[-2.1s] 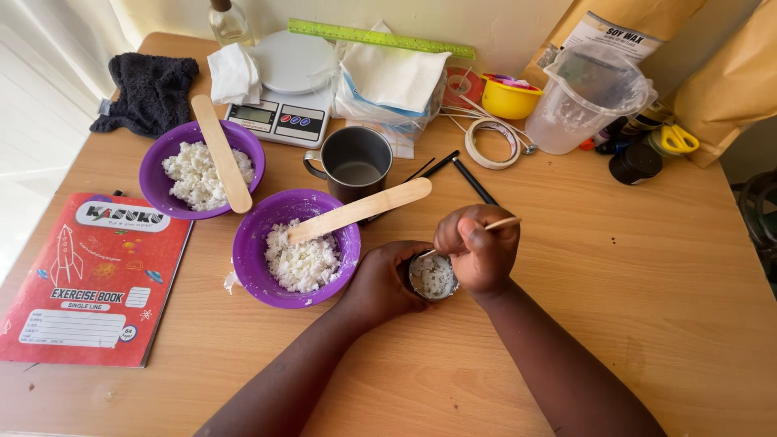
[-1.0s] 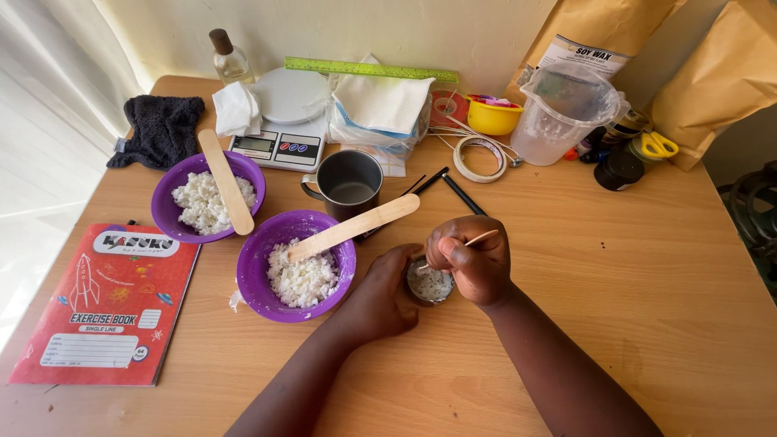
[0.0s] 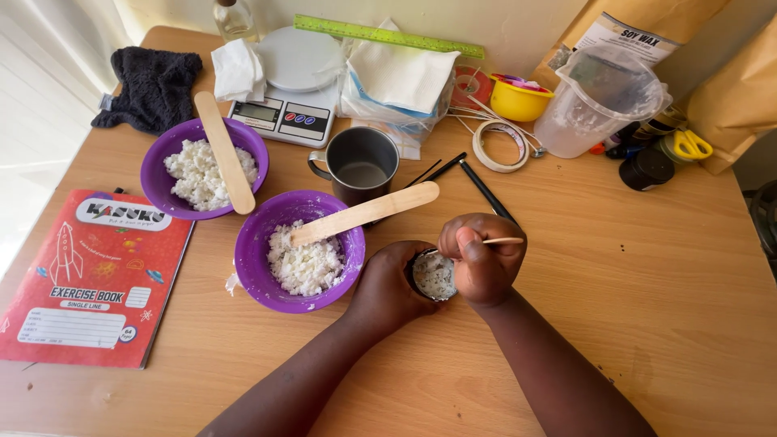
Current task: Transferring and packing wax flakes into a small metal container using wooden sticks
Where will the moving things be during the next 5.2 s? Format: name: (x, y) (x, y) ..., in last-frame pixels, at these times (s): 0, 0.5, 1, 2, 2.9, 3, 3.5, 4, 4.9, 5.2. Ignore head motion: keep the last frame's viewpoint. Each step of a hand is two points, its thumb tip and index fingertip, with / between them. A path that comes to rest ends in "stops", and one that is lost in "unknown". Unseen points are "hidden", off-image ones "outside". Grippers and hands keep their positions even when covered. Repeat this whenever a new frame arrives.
wooden craft stick: (476, 245) (466, 254) (468, 276) (468, 249) (473, 269) (470, 265) (473, 269) (467, 267) (471, 261) (469, 247)
left hand: (436, 301)/(433, 252) (437, 299)/(434, 252) (442, 301)/(440, 254) (435, 305)/(449, 253) (431, 304)/(435, 254) (433, 304)/(435, 255) (433, 304)/(436, 252) (437, 302)/(439, 252) (432, 306)/(437, 253) (426, 300)/(442, 246)
right hand: (462, 231)/(471, 259) (445, 253)/(465, 271) (443, 276)/(455, 294) (452, 250)/(469, 267) (452, 266)/(469, 284) (452, 263)/(469, 280) (453, 268)/(470, 286) (450, 267)/(466, 283) (457, 257)/(467, 275) (453, 245)/(472, 263)

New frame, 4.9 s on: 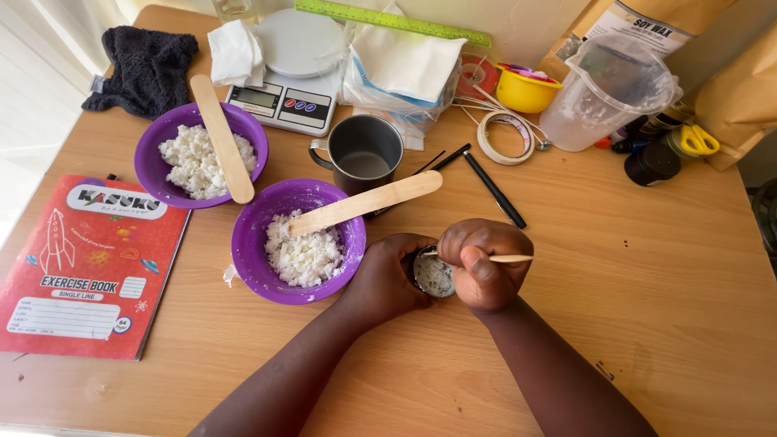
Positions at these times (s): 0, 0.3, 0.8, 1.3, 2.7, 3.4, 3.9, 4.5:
wooden craft stick: (478, 256) (476, 242) (491, 256) (478, 255) (484, 239) (491, 278) (486, 255) (497, 257)
right hand: (464, 251)/(473, 270) (460, 240)/(478, 258) (473, 251)/(486, 271) (460, 252)/(471, 271) (472, 223)/(486, 246) (469, 274)/(479, 294) (473, 248)/(481, 269) (488, 253)/(496, 272)

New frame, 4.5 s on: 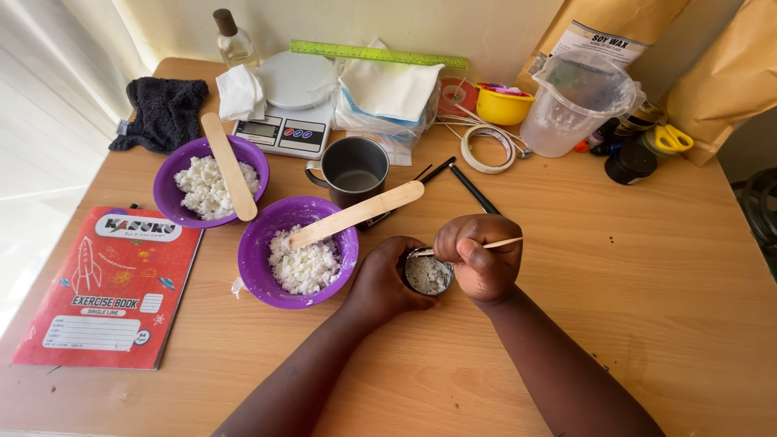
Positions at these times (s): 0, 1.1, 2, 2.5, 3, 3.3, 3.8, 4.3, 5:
wooden craft stick: (469, 248) (451, 247) (437, 243) (468, 248) (456, 260) (455, 253) (456, 256) (467, 245) (464, 249)
right hand: (459, 243)/(471, 262) (432, 234)/(441, 265) (414, 227)/(426, 251) (455, 235)/(468, 263) (438, 256)/(453, 277) (434, 247)/(451, 270) (432, 253)/(451, 271) (458, 239)/(469, 260) (451, 242)/(467, 266)

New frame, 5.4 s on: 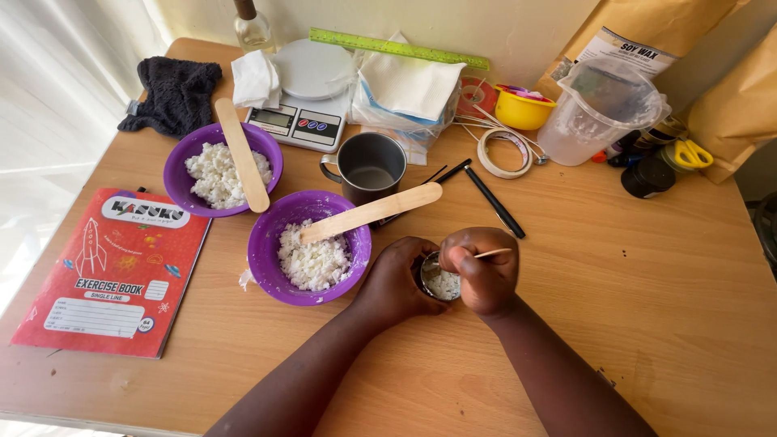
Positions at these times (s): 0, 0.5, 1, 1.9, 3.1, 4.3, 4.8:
wooden craft stick: (471, 257) (475, 252) (481, 251) (474, 275) (485, 247) (493, 261) (482, 266)
left hand: (444, 304)/(438, 255) (441, 304)/(437, 257) (446, 307)/(461, 248) (444, 297)/(436, 249) stops
right hand: (449, 250)/(462, 273) (453, 243)/(463, 269) (472, 249)/(482, 268) (457, 275)/(468, 287) (477, 236)/(485, 255) (487, 255)/(493, 275) (472, 264)/(477, 282)

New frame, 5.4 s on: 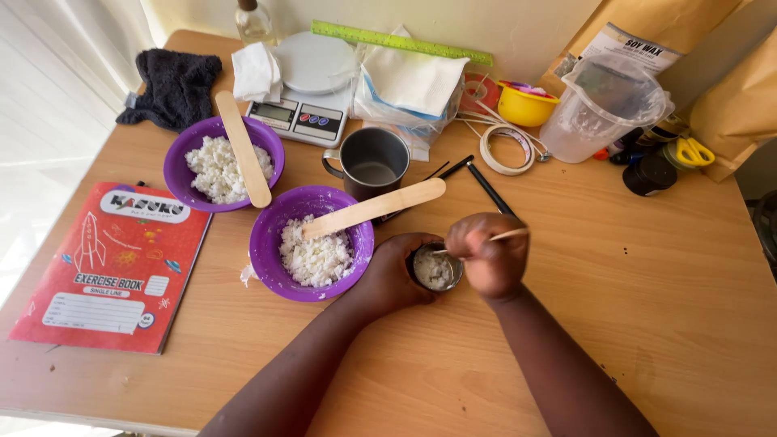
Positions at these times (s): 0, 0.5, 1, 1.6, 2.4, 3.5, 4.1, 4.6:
wooden craft stick: (480, 242) (489, 270) (493, 228) (487, 239) (489, 252) (483, 271) (500, 254) (468, 271)
right hand: (470, 236)/(474, 256) (476, 266)/(479, 285) (499, 206)/(506, 230) (481, 226)/(491, 245) (478, 247)/(481, 267) (463, 273)/(477, 289) (502, 251)/(507, 269) (459, 282)/(448, 285)

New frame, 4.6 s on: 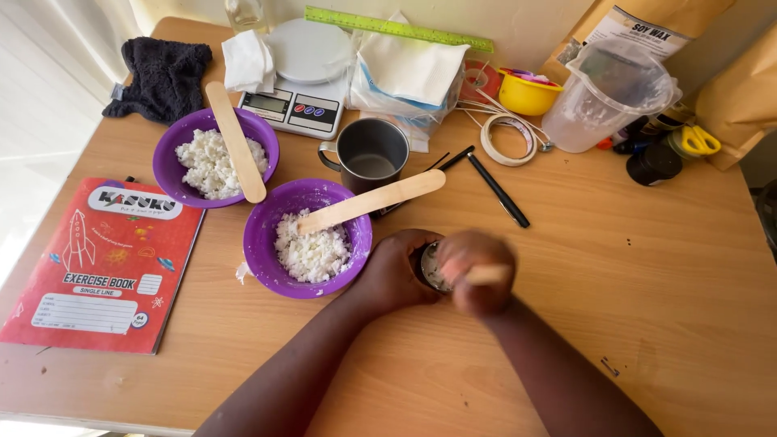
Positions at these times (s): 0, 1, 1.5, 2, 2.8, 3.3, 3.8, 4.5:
wooden craft stick: (470, 267) (495, 258) (457, 289) (491, 270) (462, 297) (499, 234) (500, 251) (490, 239)
right hand: (460, 279)/(449, 281) (476, 249)/(484, 273) (431, 293)/(439, 307) (472, 263)/(478, 282) (434, 297)/(447, 312) (504, 222)/(507, 243) (496, 240)/(497, 264) (502, 214)/(484, 238)

